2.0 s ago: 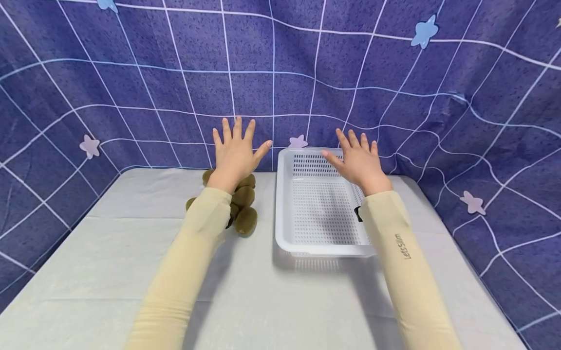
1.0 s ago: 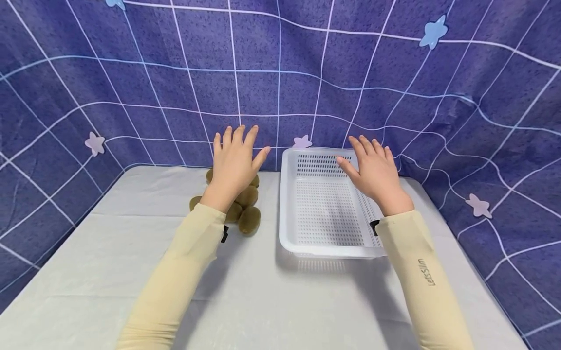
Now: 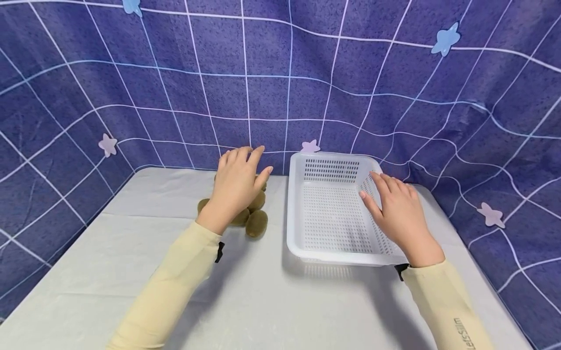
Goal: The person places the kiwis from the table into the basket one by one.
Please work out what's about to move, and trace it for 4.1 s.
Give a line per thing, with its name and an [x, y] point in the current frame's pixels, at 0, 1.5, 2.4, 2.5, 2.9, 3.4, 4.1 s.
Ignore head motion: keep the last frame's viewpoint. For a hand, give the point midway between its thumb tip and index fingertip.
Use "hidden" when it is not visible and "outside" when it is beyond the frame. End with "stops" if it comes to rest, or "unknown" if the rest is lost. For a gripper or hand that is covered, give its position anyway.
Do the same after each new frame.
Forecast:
brown kiwi: [257, 225] [257, 225] [260, 224] [261, 223] [264, 222] [264, 221] [266, 199]
left hand: [261, 158] [259, 198] [255, 215] [257, 217] [261, 221] [262, 216] [261, 197]
right hand: [361, 184] [344, 246] [333, 253] stops

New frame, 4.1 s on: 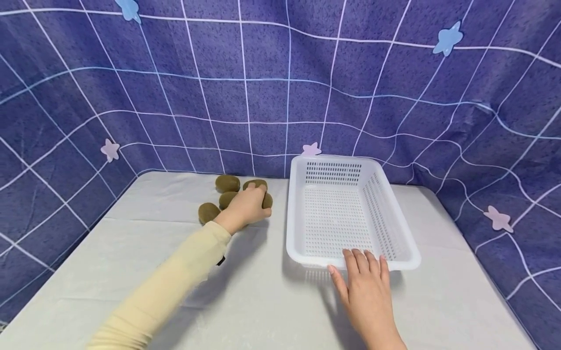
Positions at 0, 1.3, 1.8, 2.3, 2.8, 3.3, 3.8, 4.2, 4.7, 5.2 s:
brown kiwi: [265, 203] [326, 171] [342, 170] [352, 196] [347, 214] stops
left hand: [260, 201] [325, 166] [342, 164] [352, 192] [346, 209] [345, 209] [343, 198] [340, 178] [325, 158] [287, 161]

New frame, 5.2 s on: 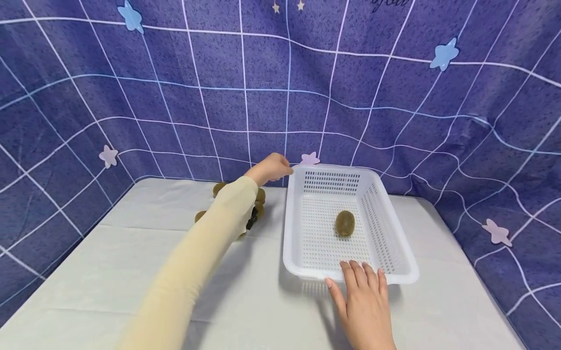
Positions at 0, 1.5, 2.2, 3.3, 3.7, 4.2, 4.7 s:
brown kiwi: hidden [254, 215] [254, 215] [262, 196] [269, 189] [294, 180] [322, 175]
left hand: [286, 169] [253, 206] [256, 211] [261, 186] [265, 177] [287, 168] [316, 166]

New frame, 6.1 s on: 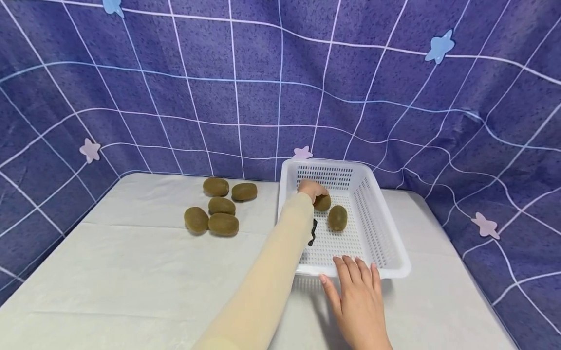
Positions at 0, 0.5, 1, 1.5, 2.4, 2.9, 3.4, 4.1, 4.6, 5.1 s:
left hand: [314, 190] [315, 195] [316, 194] [323, 180] [303, 158] [281, 158] [258, 168] [241, 181] [239, 190] [240, 192]

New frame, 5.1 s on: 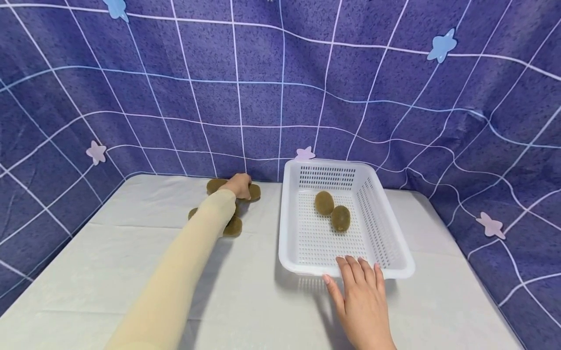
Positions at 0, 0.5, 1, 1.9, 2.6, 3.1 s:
brown kiwi: [249, 193] [250, 191] [253, 188] [268, 176] [298, 162] [326, 158]
left hand: [243, 193] [243, 191] [247, 187] [263, 172] [294, 157] [318, 154]

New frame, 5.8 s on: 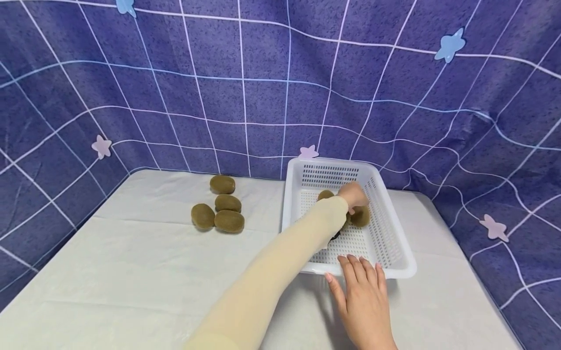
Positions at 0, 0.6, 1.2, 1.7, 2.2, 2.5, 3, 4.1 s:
left hand: [355, 202] [354, 189] [329, 167] [280, 153] [229, 155] [213, 163] [207, 175] [227, 182]

